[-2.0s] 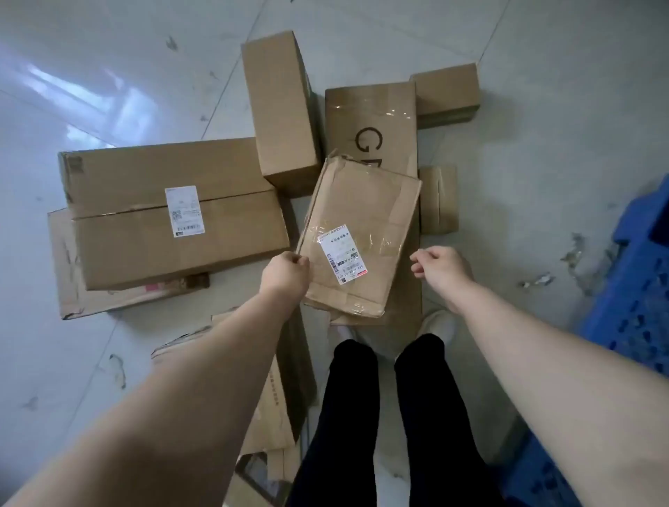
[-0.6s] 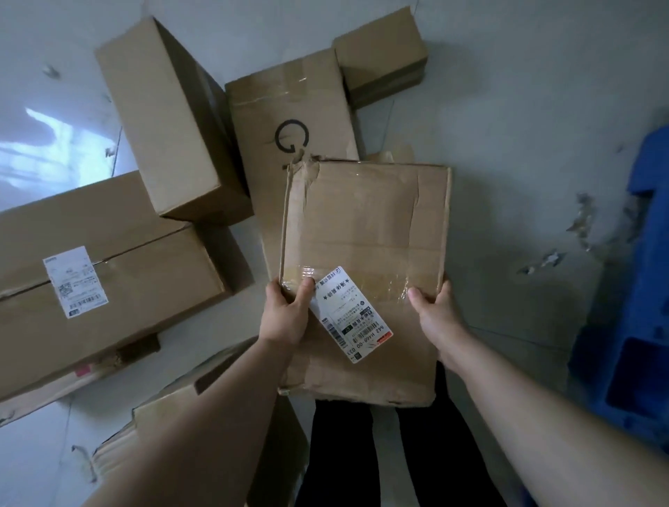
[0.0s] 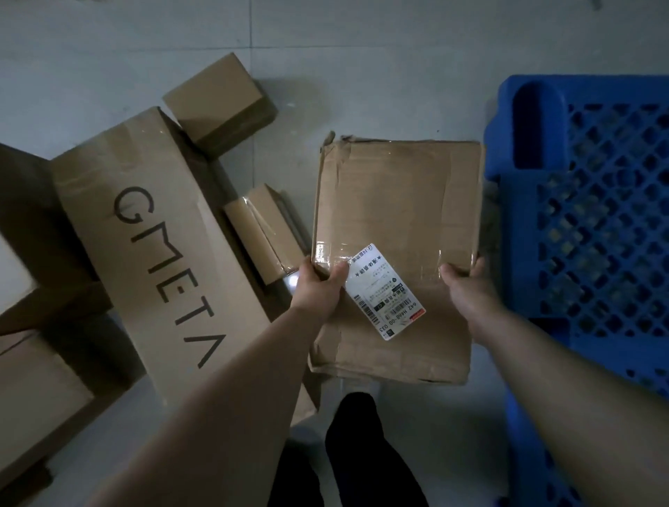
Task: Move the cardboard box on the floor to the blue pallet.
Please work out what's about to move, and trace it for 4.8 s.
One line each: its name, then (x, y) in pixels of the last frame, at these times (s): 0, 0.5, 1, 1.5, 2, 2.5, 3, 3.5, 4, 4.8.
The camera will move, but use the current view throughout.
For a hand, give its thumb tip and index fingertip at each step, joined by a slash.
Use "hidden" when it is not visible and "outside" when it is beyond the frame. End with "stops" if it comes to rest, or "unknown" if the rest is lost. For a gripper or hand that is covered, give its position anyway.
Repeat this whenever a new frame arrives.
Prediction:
worn cardboard box with tilted shipping label: (397, 259) (410, 257) stops
long GMETAL cardboard box: (172, 261) (172, 261) (176, 291) (185, 294) (144, 319) outside hidden hidden hidden hidden
left hand: (344, 263)/(328, 259) (276, 325)/(255, 312) (171, 369)/(154, 375) (178, 370)/(170, 374) (129, 410)/(116, 410) outside outside unknown
right hand: (444, 262)/(465, 254) (348, 292)/(360, 272) (252, 326)/(273, 307) (247, 326)/(280, 304) (229, 346)/(270, 318) (151, 379)/(248, 322) outside/(344, 416) unknown

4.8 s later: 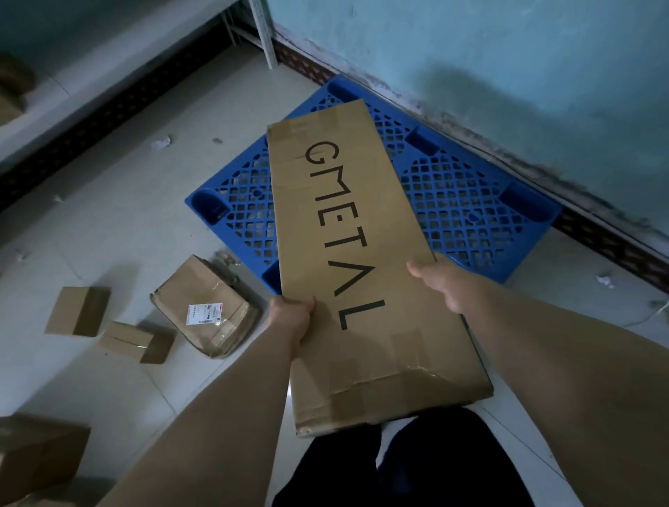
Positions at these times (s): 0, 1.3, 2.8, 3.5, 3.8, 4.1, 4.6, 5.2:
long GMETAL cardboard box: (355, 246) (408, 226) (417, 290) (417, 290) hidden hidden hidden hidden
left hand: (311, 295)/(294, 299) (419, 289)/(399, 287) outside outside outside outside outside outside
right hand: (409, 257)/(438, 254) (461, 252)/(458, 233) (314, 433)/(310, 442) outside outside outside outside outside

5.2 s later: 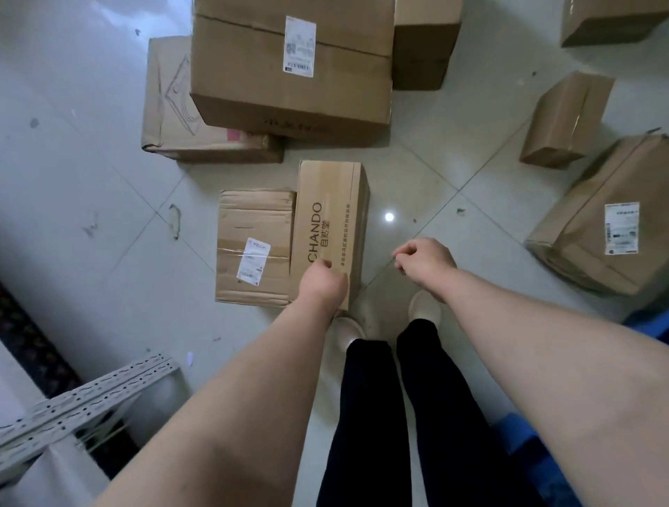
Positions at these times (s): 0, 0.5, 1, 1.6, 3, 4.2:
CHANDO cardboard box: (329, 230) (327, 228) (304, 227) (288, 234) (396, 230) outside
left hand: (340, 271)/(329, 262) (352, 265)/(306, 241) (319, 255)/(266, 238) (263, 258)/(254, 251) (331, 248)/(319, 231) (528, 499)/(534, 460)
right hand: (404, 255)/(388, 256) (382, 259)/(374, 262) (364, 249)/(357, 252) (341, 256)/(362, 249) (456, 254)/(478, 253) outside

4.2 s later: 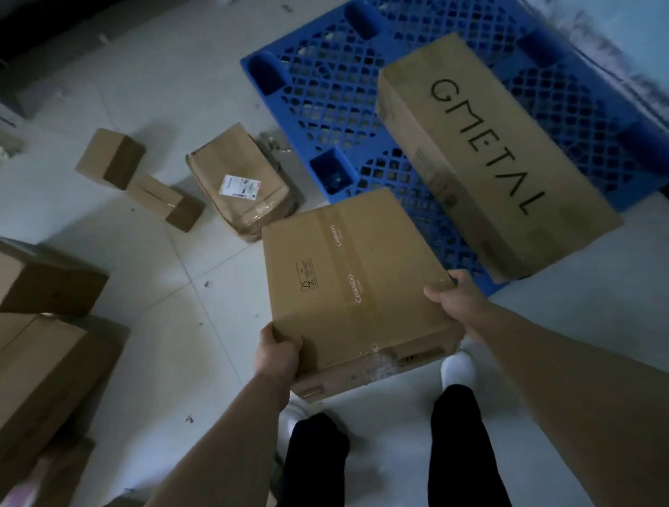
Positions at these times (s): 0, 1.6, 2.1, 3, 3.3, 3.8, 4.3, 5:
CHANDO cardboard box: (353, 287) (439, 252) (439, 252) (410, 263) (421, 270) (439, 280) (419, 261) (420, 270)
right hand: (425, 288)/(440, 277) (420, 296)/(412, 292) (481, 300)/(483, 298) (488, 290)/(496, 283) (505, 274)/(514, 271) (529, 228)/(542, 231) (534, 216)/(528, 227) (465, 187)/(476, 181)

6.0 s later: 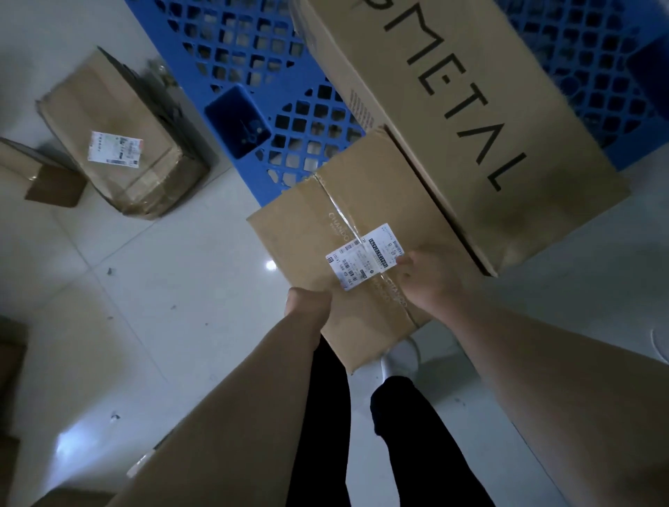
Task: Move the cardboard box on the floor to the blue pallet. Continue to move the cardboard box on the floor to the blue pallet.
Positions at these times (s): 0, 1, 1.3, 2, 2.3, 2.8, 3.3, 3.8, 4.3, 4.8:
left hand: (333, 294)/(320, 297) outside unknown
right hand: (405, 272)/(396, 261) (90, 470)/(68, 485) outside outside outside outside outside outside outside outside

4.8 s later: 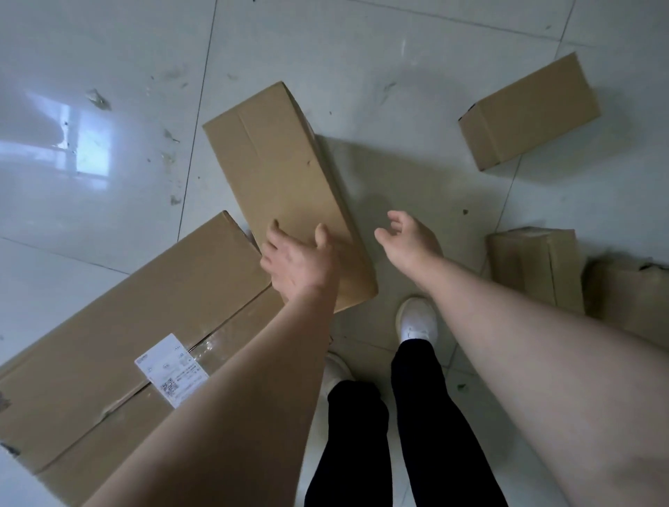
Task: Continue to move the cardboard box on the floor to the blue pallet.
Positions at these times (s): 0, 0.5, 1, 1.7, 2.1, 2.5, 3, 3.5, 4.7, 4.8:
cardboard box with red-printed tape and handwritten label: (287, 193) (287, 199) (279, 201) (394, 214) (458, 196) (452, 196) (433, 203) (419, 216) outside outside
left hand: (318, 223)/(269, 222) (350, 226)/(254, 224) (348, 220)/(258, 210) (448, 263)/(372, 226) (484, 269)/(486, 251) (410, 254)/(383, 251) (401, 265)/(390, 264) (370, 290)/(347, 274) unknown
right hand: (376, 227)/(386, 214) (362, 241)/(345, 235) (400, 254)/(391, 247) (470, 250)/(460, 248) (523, 217)/(549, 213) (532, 237)/(558, 218) (532, 231)/(546, 212) (581, 293)/(568, 271) unknown

